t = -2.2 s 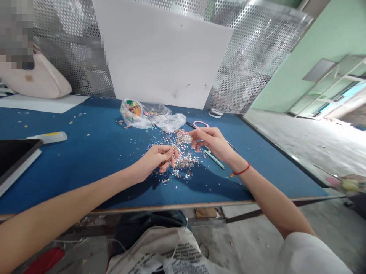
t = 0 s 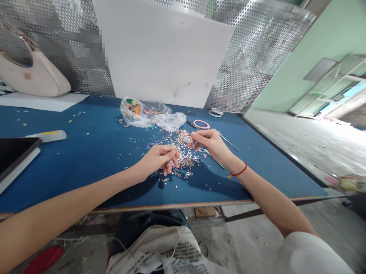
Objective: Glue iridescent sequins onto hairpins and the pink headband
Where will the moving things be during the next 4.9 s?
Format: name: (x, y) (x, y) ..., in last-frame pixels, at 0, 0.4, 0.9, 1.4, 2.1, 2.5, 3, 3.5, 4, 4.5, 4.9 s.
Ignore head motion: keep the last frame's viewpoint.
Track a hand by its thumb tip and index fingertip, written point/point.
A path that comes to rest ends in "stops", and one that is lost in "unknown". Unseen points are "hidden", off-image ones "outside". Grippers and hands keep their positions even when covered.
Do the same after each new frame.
right hand: (190, 134)/(190, 144) (188, 135)/(192, 147) (189, 135)/(191, 146) (190, 138)/(191, 141) (190, 137)/(191, 142) (188, 138)/(190, 142) (190, 136)/(190, 140) (188, 138)/(189, 141) (189, 137)/(189, 140) (192, 136)/(186, 138) (194, 133)/(189, 133)

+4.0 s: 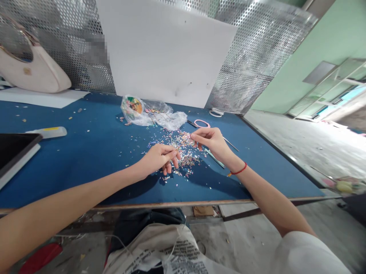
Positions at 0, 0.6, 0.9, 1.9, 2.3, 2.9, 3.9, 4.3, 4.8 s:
hairpin with pink sequined ornament: (185, 141) (185, 140) (184, 138) (180, 155) (179, 156) stops
left hand: (180, 154)/(179, 161) (181, 153)/(179, 160) (179, 151)/(178, 159) (158, 148)/(165, 155) (159, 142)/(166, 148) (159, 144)/(164, 151) (156, 150)/(162, 155) (155, 152)/(160, 157) (155, 152)/(159, 157)
right hand: (191, 136)/(190, 140) (193, 135)/(187, 137) (195, 132)/(190, 132) (191, 141)/(185, 138) (189, 141)/(182, 136) (184, 153)/(184, 158) (184, 154)/(177, 156) (187, 158)/(178, 157) (190, 146)/(197, 151)

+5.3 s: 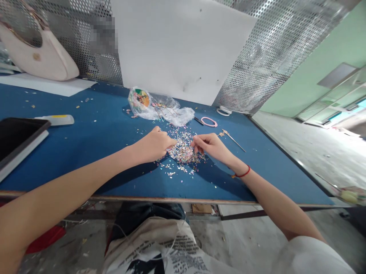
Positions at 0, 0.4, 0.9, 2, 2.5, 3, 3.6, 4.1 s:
right hand: (193, 138)/(191, 148) (189, 150)/(189, 151) (187, 150)/(189, 152) (186, 153)/(187, 154) (192, 151)/(190, 150) stops

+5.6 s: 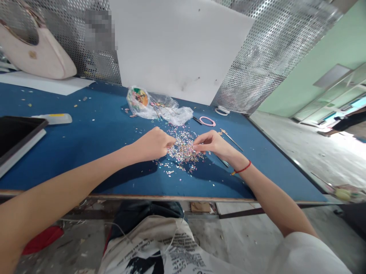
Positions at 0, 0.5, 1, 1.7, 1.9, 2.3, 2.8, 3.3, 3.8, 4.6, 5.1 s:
hairpin with pink sequined ornament: (186, 150) (188, 147) (188, 147) (186, 142) stops
right hand: (193, 149)/(193, 149) (195, 144)/(194, 147) (195, 150)/(196, 149) (194, 142)/(195, 143) (193, 142)/(193, 143) (193, 140)/(193, 140) (193, 137)/(194, 139) (194, 136)/(195, 138) (194, 136)/(190, 138) (196, 136)/(196, 142) (194, 137)/(197, 144)

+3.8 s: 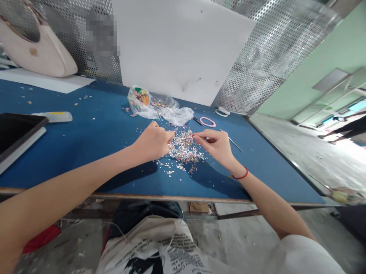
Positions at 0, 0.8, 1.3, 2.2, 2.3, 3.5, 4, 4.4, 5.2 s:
hairpin with pink sequined ornament: (186, 140) (187, 140) (188, 140) (188, 141) (188, 141) (189, 139) (188, 140) (189, 144) (185, 154)
right hand: (195, 137)/(191, 139) (197, 137)/(197, 142) (195, 138)/(197, 145) (194, 139)/(196, 141) (195, 140)/(196, 142) (197, 135)/(204, 143) (194, 139)/(195, 141) (196, 135)/(198, 146) (187, 149)/(190, 152)

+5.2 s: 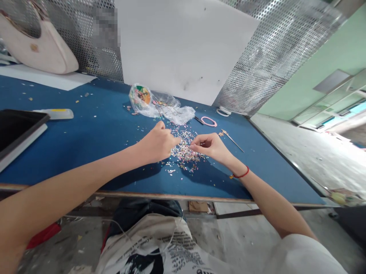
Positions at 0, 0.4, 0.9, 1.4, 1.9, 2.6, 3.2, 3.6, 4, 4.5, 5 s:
hairpin with pink sequined ornament: (186, 153) (186, 155) (186, 155) (186, 155) (190, 153) (194, 159) (194, 161) (195, 151) (194, 147) (192, 148) (186, 139)
left hand: (165, 144)/(169, 149) (166, 146)/(169, 150) (166, 146)/(168, 150) (165, 146)/(168, 150) (164, 145)/(168, 151) (171, 147)/(174, 157) (176, 148)/(178, 159) (171, 134)/(176, 147) (167, 132)/(176, 140) (166, 135)/(173, 143) (161, 136)/(168, 141)
right hand: (189, 148)/(191, 151) (188, 151)/(190, 154) (189, 152)/(190, 153) (191, 147)/(191, 151) (194, 147)/(192, 148) (206, 154)/(200, 152) (203, 154)/(201, 156) (203, 145)/(200, 138) (213, 125)/(205, 142) (201, 144)/(197, 144) (200, 141)/(191, 132)

